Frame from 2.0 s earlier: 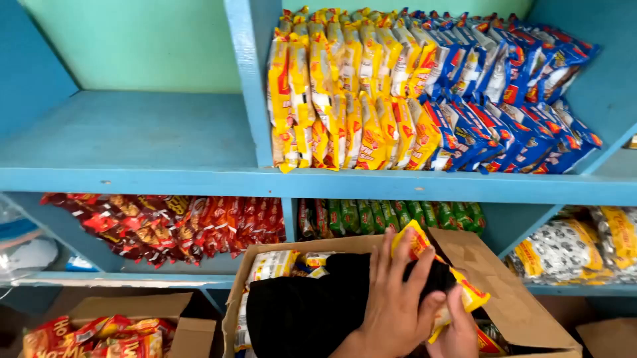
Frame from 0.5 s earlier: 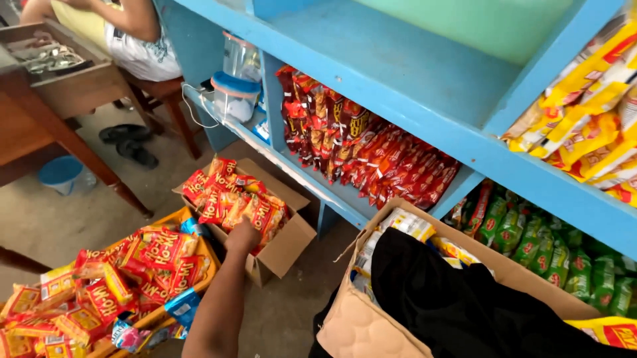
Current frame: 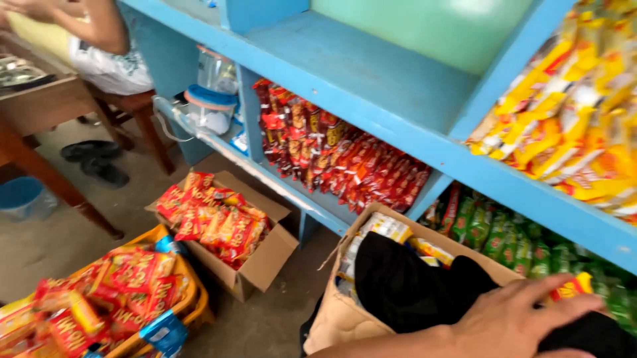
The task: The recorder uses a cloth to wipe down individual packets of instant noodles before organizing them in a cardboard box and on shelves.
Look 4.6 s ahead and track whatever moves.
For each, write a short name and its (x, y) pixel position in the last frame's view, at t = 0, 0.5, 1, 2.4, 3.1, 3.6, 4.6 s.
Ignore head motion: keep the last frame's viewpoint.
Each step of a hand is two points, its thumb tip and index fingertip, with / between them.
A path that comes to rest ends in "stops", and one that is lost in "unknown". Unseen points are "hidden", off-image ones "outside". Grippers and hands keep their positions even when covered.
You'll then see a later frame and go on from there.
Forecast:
black cloth: (428, 288) (419, 300) (399, 295) (413, 303) (419, 305) (417, 306) (428, 308)
yellow instant noodle packet: hidden outside outside (587, 336) (604, 331) (605, 333) (586, 337)
left hand: outside/(592, 300) (618, 355)/outside (605, 327)/(599, 293) outside outside outside outside/(630, 308)

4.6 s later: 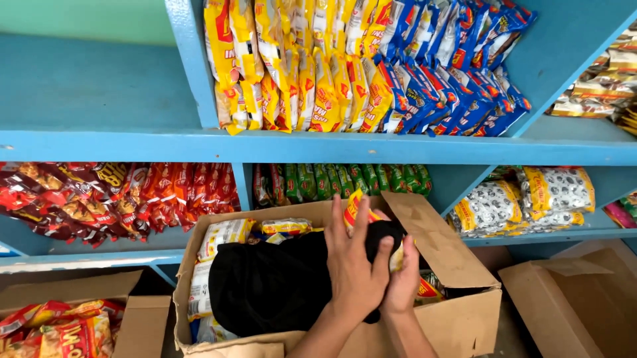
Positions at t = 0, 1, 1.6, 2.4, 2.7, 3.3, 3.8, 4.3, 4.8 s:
black cloth: (279, 283) (279, 284) (271, 283) (265, 287) (253, 290) (273, 257) stops
yellow instant noodle packet: (373, 227) (367, 231) (395, 234) (388, 269) (405, 252) (354, 149) (292, 24) (287, 28) (291, 23)
left hand: (389, 240)/(367, 199) (392, 247)/(380, 205) (328, 226)/(327, 215) (359, 245)/(353, 232) (330, 247)/(326, 228) (328, 166)/(327, 172) (304, 49)/outside (256, 72)/outside (240, 76)/outside
right hand: (407, 237)/(374, 216) (393, 253)/(398, 234) (446, 233)/(428, 228) (407, 258)/(388, 268) (451, 232)/(436, 236) (377, 211)/(394, 154) (306, 84)/(299, 2) (264, 86)/(300, 4) (278, 95)/(314, 6)

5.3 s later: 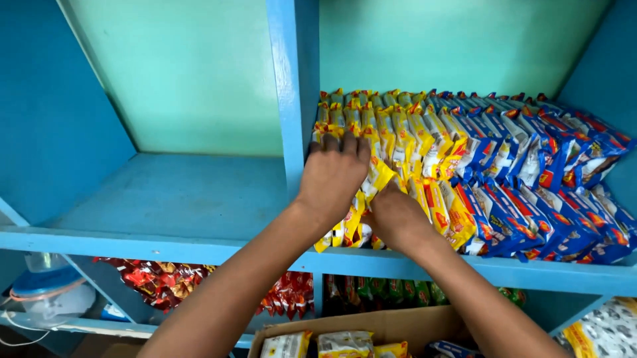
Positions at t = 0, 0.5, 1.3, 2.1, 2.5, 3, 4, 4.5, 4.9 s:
yellow instant noodle packet: (375, 179) (380, 185) (387, 201) stops
yellow instant noodle packet: (391, 351) (391, 351) outside outside outside (401, 303) outside outside outside
left hand: (343, 164)/(358, 138) (339, 184)/(373, 138) outside outside outside outside (403, 337)/(398, 336) outside/(413, 327) (374, 311)/(363, 312)
right hand: (367, 218)/(381, 203) (365, 229)/(389, 189) outside outside/(398, 353) outside (467, 332)/(438, 310) (465, 348)/(443, 344) outside/(450, 342) (472, 352)/(445, 339)

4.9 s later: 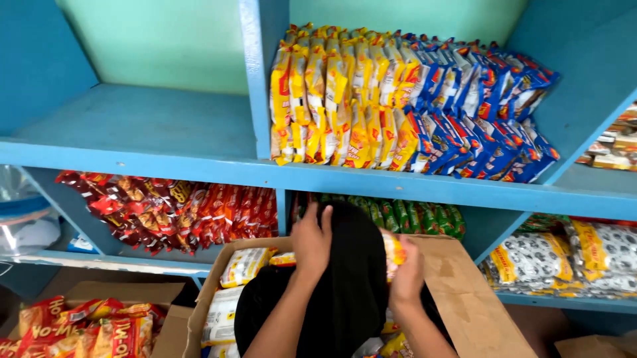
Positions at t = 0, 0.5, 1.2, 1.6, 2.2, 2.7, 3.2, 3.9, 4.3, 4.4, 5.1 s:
black cloth: (333, 288) (304, 301) (316, 303) (313, 294) (304, 296) (332, 284) (321, 290) (334, 290) (335, 289) (343, 282) (331, 291)
yellow instant noodle packet: (391, 254) (384, 220) (376, 257) (389, 253) (386, 247) (374, 243) (383, 247) (364, 221) (389, 215) (405, 220) (372, 242)
left hand: (329, 210)/(320, 214) (409, 289)/(417, 253) (357, 227)/(352, 206) (379, 230)/(372, 215) (373, 227)/(359, 202) (297, 214)/(303, 204) (368, 219)/(359, 203) (331, 211)/(328, 201) (338, 213)/(349, 214) (330, 209)/(330, 188) (350, 220)/(347, 212)
right hand: (407, 241)/(388, 234) (417, 241)/(400, 231) (399, 249)/(387, 249) (406, 239)/(391, 238) (406, 235)/(393, 232) (421, 227)/(381, 227) (408, 227)/(381, 228) (399, 239)/(385, 212) (434, 222)/(432, 223) (429, 224)/(430, 226) (393, 233)/(391, 234)

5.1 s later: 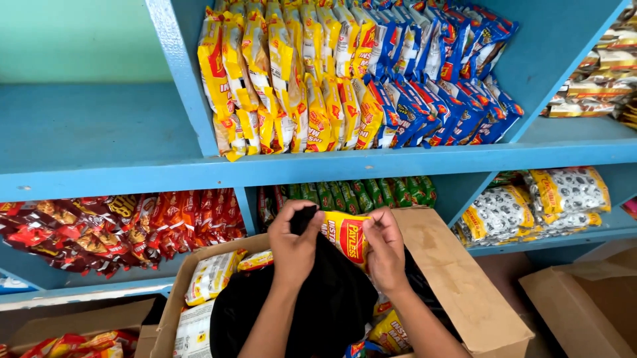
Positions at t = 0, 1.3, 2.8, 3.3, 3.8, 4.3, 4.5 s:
black cloth: (309, 298) (301, 295) (308, 291) (307, 298) (287, 292) (293, 292) (281, 289)
yellow instant noodle packet: (347, 237) (335, 242) (357, 238) (353, 242) (364, 229) (377, 227) (373, 213)
left hand: (321, 217)/(316, 207) (283, 201)/(289, 215) (279, 197)/(295, 199) (312, 204)/(319, 204) (350, 224)/(339, 204) (324, 217)/(334, 210) (369, 233)/(341, 203)
right hand: (368, 224)/(366, 225) (348, 240)/(347, 237) (380, 220)/(364, 233) (369, 227)/(354, 233) (370, 229)/(358, 244) (407, 214)/(389, 218) (388, 218)/(372, 230)

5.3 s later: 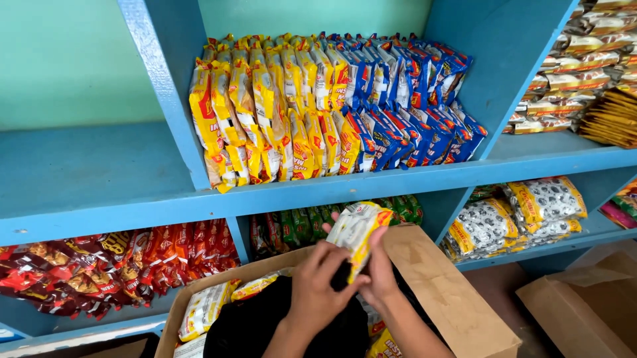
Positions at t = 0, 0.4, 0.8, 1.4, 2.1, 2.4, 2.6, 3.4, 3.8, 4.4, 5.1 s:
black cloth: (274, 320) (272, 315) (281, 315) (306, 316) (302, 325) (276, 324) (302, 322) (300, 325) (296, 334) outside outside
yellow instant noodle packet: (358, 234) (331, 231) (333, 269) (341, 261) (337, 260) (354, 253) (340, 260) (314, 247) (337, 259) (340, 270) (337, 284)
left hand: (365, 280)/(351, 253) (368, 273)/(355, 230) (297, 229)/(304, 226) (327, 233)/(324, 227) (302, 222)/(320, 240) (353, 252)/(345, 220) (311, 225)/(313, 235) (285, 222)/(285, 237) (305, 237)/(298, 247) (375, 292)/(343, 259) (402, 340)/(383, 277)
right hand: (386, 225)/(340, 212) (371, 239)/(337, 236) (347, 247)/(325, 257) (350, 237)/(323, 248) (345, 238)/(320, 242) (358, 232)/(338, 235) (350, 236)/(323, 242) (372, 220)/(334, 234) (371, 234)/(362, 235) (386, 269)/(375, 303) (382, 293)/(374, 272)

